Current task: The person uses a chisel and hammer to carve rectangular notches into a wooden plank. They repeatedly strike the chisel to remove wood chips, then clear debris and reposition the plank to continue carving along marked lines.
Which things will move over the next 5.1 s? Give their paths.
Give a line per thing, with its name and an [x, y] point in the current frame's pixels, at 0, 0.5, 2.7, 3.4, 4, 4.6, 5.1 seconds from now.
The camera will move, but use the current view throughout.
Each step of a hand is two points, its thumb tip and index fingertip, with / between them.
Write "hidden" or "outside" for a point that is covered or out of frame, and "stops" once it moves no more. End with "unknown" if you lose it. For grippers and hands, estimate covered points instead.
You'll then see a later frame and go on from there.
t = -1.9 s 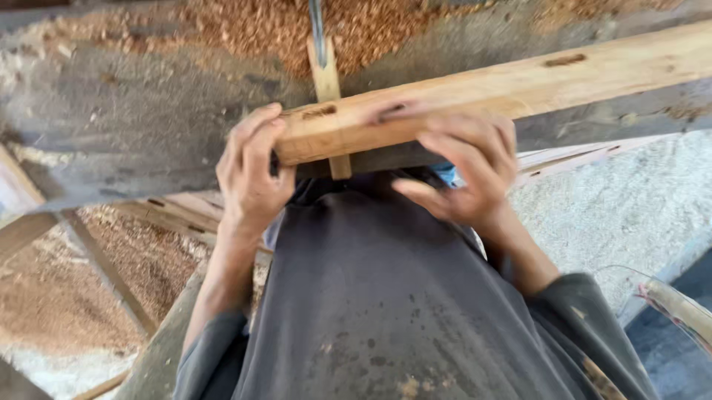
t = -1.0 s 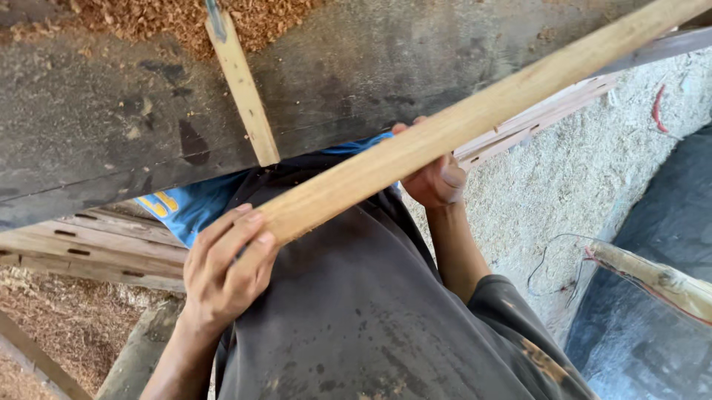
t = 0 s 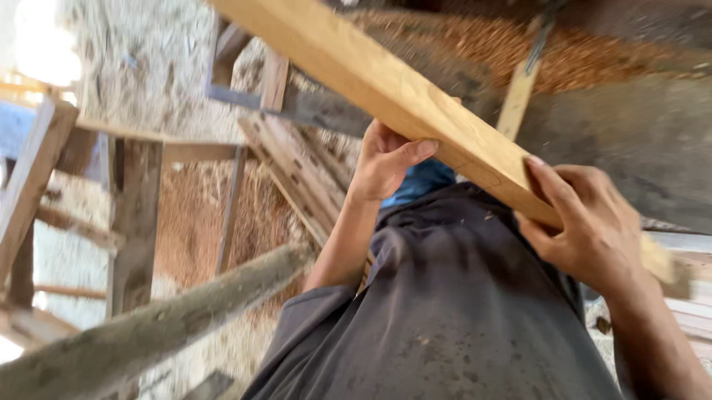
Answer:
long wooden plank with slots: [412, 106] [348, 162] hidden [395, 147] [359, 129] [418, 114] [372, 79]
left hand: [432, 148]/[428, 97] [376, 191]/[365, 151] [426, 329]/[447, 317] [444, 200]/[450, 178] [427, 165]/[435, 130] [417, 143]/[412, 103] [445, 132]/[447, 88]
right hand: [524, 213]/[533, 159] [534, 215]/[558, 174] unknown

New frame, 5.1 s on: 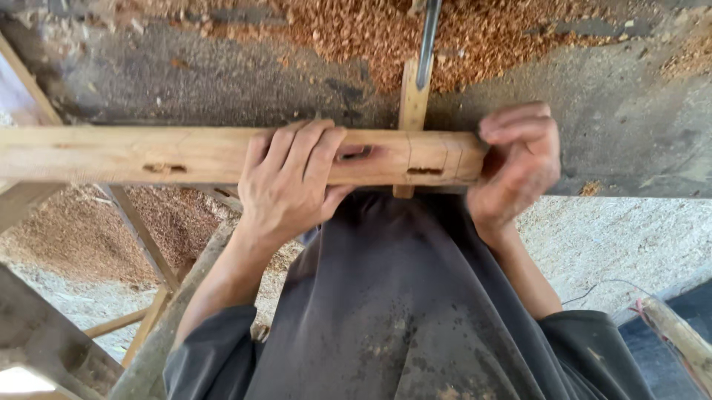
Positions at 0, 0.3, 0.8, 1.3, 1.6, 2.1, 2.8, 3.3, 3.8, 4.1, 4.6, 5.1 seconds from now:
long wooden plank with slots: [217, 154] [218, 144] [209, 123] [205, 118] [204, 117] [183, 134] [196, 124] [196, 118] [191, 130] [197, 133] [202, 144] [203, 131]
left hand: [355, 179]/[339, 127] [353, 163]/[326, 123] [345, 152]/[320, 108] [341, 146]/[316, 104] [333, 139]/[316, 101] [339, 142]/[311, 101] [345, 152]/[322, 109] [341, 140]/[320, 101] [343, 140]/[315, 98] [344, 155]/[325, 112] stops
right hand: [538, 165]/[491, 148] [560, 168]/[490, 140] [564, 152]/[500, 130] [557, 146]/[495, 127] [560, 131]/[498, 121] [573, 129]/[517, 111] [559, 136]/[500, 133] [563, 134]/[508, 130] [562, 124]/[515, 106] [545, 134]/[501, 137] [545, 117]/[501, 113] [549, 126]/[502, 128]

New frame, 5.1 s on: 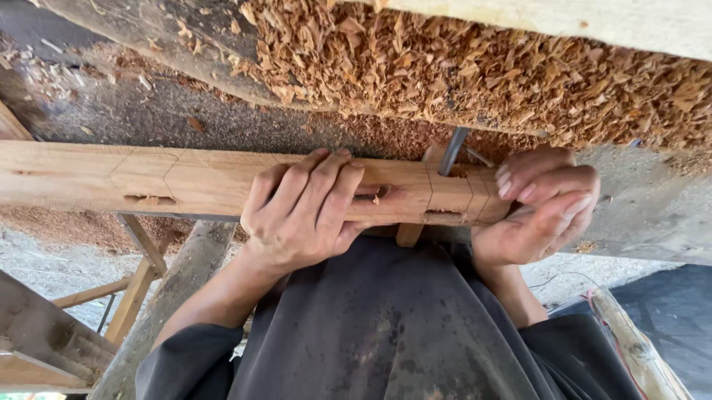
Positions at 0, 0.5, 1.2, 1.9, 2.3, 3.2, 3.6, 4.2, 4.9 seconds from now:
long wooden plank with slots: [222, 183] [221, 183] [223, 188] [229, 183] [229, 186] [230, 190] [226, 228] [227, 200] [226, 184]
left hand: [371, 207]/[351, 162] [364, 205]/[350, 160] [368, 206]/[348, 162] [371, 210]/[354, 163] [365, 203]/[353, 162] [383, 205]/[364, 163] [390, 207]/[366, 156] [381, 194]/[361, 142] [370, 199]/[347, 155]
right hand: [583, 206]/[532, 195] [591, 207]/[543, 193] [594, 201]/[545, 190] [594, 196]/[545, 197] [596, 196]/[549, 198] [588, 174]/[551, 182] [588, 158]/[554, 165] [572, 165]/[541, 177] [583, 164]/[567, 156]

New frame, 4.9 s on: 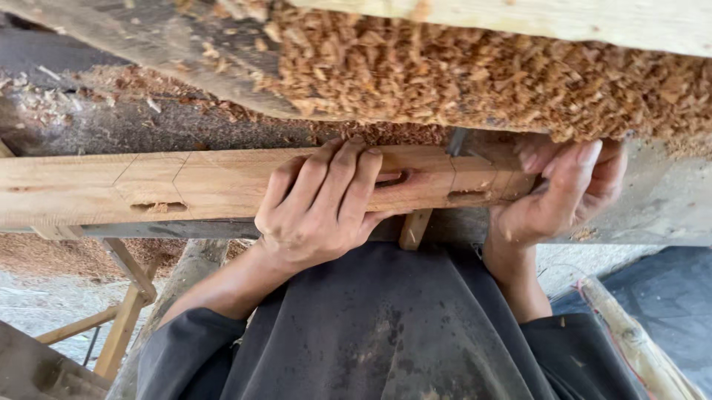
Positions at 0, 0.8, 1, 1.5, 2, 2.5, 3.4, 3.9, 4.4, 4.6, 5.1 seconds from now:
long wooden plank with slots: [234, 184] [239, 197] [240, 196] [330, 199] [371, 190] [374, 183] [375, 180] [375, 191] [374, 184] [376, 181] [370, 175]
left hand: [379, 195]/[354, 152] [386, 198]/[369, 159] [404, 212]/[390, 174] [343, 237]/[274, 155] [376, 207]/[333, 151] [363, 194]/[331, 144] [377, 195]/[334, 144] [368, 204]/[335, 153] [362, 195]/[335, 144] [354, 185]/[334, 141] [355, 181]/[333, 137]
right hand: [578, 154]/[563, 148] [575, 155]/[545, 169] [549, 186]/[521, 191] [569, 213]/[600, 195] [466, 208]/[514, 172] [495, 191]/[515, 175] [484, 195]/[537, 156] [482, 204]/[519, 177] [496, 193]/[516, 175] [497, 196]/[519, 172] [497, 195]/[531, 160]

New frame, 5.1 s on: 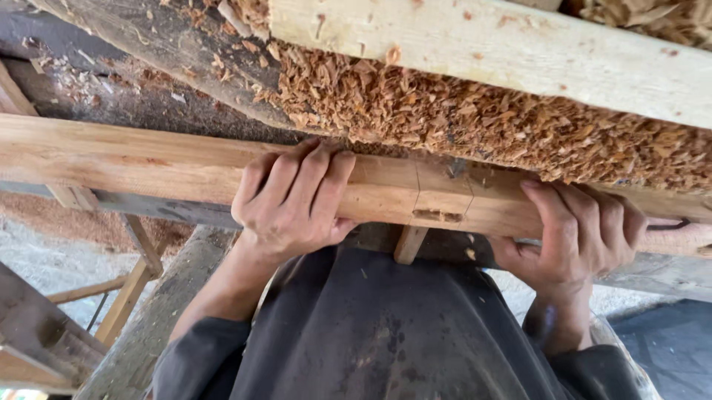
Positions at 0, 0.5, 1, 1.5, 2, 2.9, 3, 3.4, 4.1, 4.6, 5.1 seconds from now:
long wooden plank with slots: [373, 189] [377, 200] [378, 198] [381, 196] [371, 203] [374, 206] [374, 209] [372, 198] stops
left hand: [356, 195]/[338, 151] [361, 210]/[346, 165] [360, 203]/[346, 157] [361, 200]/[345, 151] [379, 218]/[330, 174] [358, 218]/[342, 171] [355, 216]/[340, 170] [363, 213]/[337, 164] [363, 211]/[331, 168] [361, 213]/[333, 166] [366, 224]/[336, 177]
right hand: [500, 219]/[538, 187] [487, 235]/[524, 209] [504, 222]/[528, 205] [503, 220]/[531, 201] [514, 203]/[545, 172] [508, 229]/[527, 205] [510, 226]/[529, 207] [498, 224]/[530, 199] [500, 226]/[536, 194] [510, 231]/[550, 193] [496, 234]/[527, 201]

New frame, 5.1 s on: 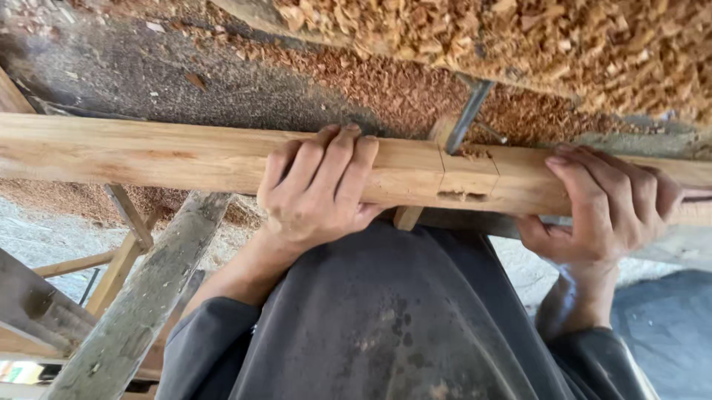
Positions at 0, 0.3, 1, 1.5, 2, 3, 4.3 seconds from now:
long wooden plank with slots: [394, 172] [399, 180] [402, 177] [407, 175] [409, 159] [442, 172] [401, 175]
left hand: [394, 194]/[366, 141] [387, 187]/[371, 139] [391, 180]/[371, 133] [402, 173]/[370, 122] [408, 180]/[376, 123] [435, 222]/[395, 158] [413, 218]/[376, 158]
right hand: [521, 209]/[555, 174] [524, 208]/[562, 178] [525, 207]/[567, 180] [539, 194]/[581, 163] [529, 193]/[570, 163] [537, 183]/[595, 134] [519, 207]/[586, 161]

